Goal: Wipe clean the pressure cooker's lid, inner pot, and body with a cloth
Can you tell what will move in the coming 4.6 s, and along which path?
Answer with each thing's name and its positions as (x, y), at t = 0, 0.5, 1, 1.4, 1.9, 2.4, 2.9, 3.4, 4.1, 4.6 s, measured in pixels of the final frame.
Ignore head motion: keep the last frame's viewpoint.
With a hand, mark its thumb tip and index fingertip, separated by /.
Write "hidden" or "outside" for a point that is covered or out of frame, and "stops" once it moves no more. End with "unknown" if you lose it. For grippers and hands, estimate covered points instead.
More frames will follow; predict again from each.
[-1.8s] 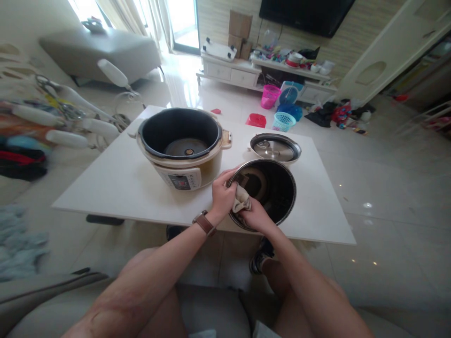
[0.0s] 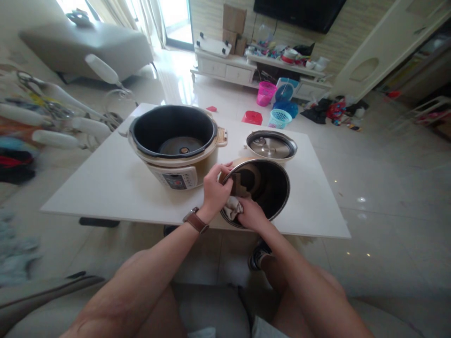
inner pot with dark interior and golden exterior: (255, 192) (249, 193) (247, 192) (247, 192) (249, 187) (252, 190) (258, 189) (242, 193) stops
beige patterned cloth: (235, 206) (234, 202) (233, 192) (236, 205) (239, 204) (243, 203) (235, 202) (228, 205) stops
left hand: (230, 177)/(233, 175) (224, 176)/(236, 166) (224, 174)/(234, 163) (224, 172)/(232, 162) (223, 174)/(229, 163) (223, 178)/(230, 162) (229, 177)/(235, 166) (223, 171)/(228, 161) stops
right hand: (236, 212)/(228, 203) (240, 210)/(234, 203) (235, 203)/(229, 191) (246, 211)/(238, 205) (246, 214)/(239, 209) (252, 213)/(248, 210) (236, 209)/(230, 198) (235, 215)/(228, 211) (235, 215)/(229, 206) (236, 215)/(229, 205)

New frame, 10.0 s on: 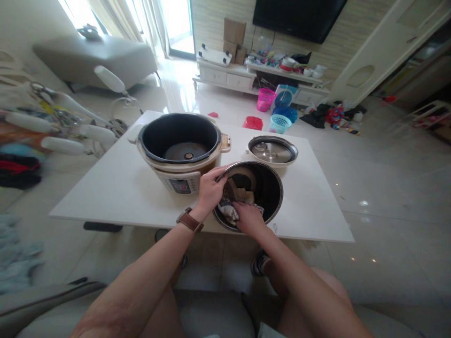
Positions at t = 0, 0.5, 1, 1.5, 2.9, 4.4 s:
beige patterned cloth: (233, 207) (233, 207) (233, 208) (234, 207) (233, 207) (240, 193)
right hand: (237, 219)/(232, 208) (238, 219)/(232, 208) (237, 219)/(231, 207) (237, 219)/(232, 208) (237, 219)/(231, 207) (249, 198)/(243, 192)

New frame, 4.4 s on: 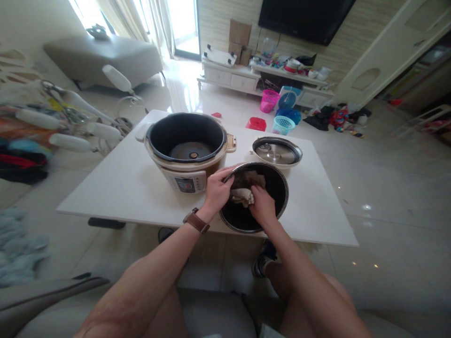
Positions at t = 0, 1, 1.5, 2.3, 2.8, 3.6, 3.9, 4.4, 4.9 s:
beige patterned cloth: (245, 193) (242, 213) (244, 208) (243, 206) (241, 211) (254, 185) (239, 199) (245, 207) (284, 183)
left hand: (235, 175)/(242, 168) (236, 178)/(243, 172) (237, 176)/(242, 169) (231, 181)/(243, 170) (234, 180)/(242, 170) (245, 180)/(248, 172) (238, 176)/(242, 169) (235, 176)/(239, 171) (230, 177)/(232, 172)
right hand: (253, 199)/(247, 192) (243, 220)/(236, 215) (252, 220)/(247, 211) (248, 218)/(243, 213) (239, 217)/(234, 208) (254, 191)/(252, 181) (233, 207)/(226, 197) (250, 216)/(244, 210) (296, 183)/(293, 177)

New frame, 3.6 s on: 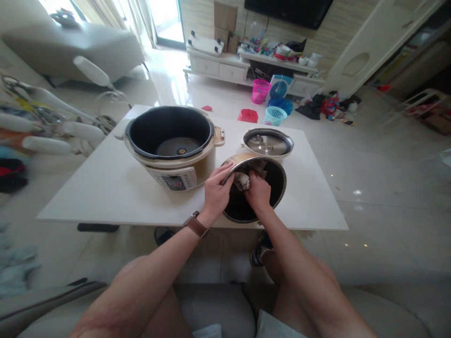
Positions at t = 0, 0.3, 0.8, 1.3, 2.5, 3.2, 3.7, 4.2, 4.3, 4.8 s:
inner pot with dark interior and golden exterior: (252, 189) (250, 186) (248, 187) (242, 186) (251, 188) (252, 189) (254, 184) (249, 185) (247, 187) (252, 181)
beige patterned cloth: (245, 178) (231, 193) (238, 200) (275, 173) (313, 176) (279, 169) (286, 168) (272, 164) (267, 164) (280, 165)
left hand: (234, 173)/(237, 165) (227, 170)/(230, 162) (225, 169)/(228, 164) (220, 172)/(222, 166) (241, 212)/(232, 213) (248, 169)/(231, 182) (244, 164)/(227, 179) (243, 161)/(227, 177) (243, 161)/(228, 176) (236, 161)/(223, 174)
right hand: (246, 184)/(244, 174) (225, 201)/(218, 192) (243, 209)/(237, 203) (287, 173)/(283, 168) (327, 174)/(322, 167) (273, 197)/(273, 178) (280, 178)/(279, 170) (268, 188)/(270, 168) (266, 193)/(267, 170) (277, 183)/(280, 165)

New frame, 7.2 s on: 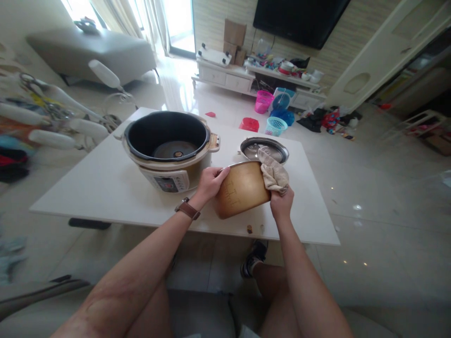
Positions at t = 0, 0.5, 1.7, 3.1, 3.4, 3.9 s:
inner pot with dark interior and golden exterior: (243, 189) (239, 191) (238, 189) (237, 190) (235, 191) (233, 191)
beige patterned cloth: (273, 172) (270, 175) (272, 175) (272, 177) (269, 175) (255, 173)
right hand: (269, 184)/(269, 177) (265, 186)/(265, 176) (268, 182)/(269, 178) (267, 182)/(267, 178) (263, 185)/(263, 177) (256, 196)/(256, 178)

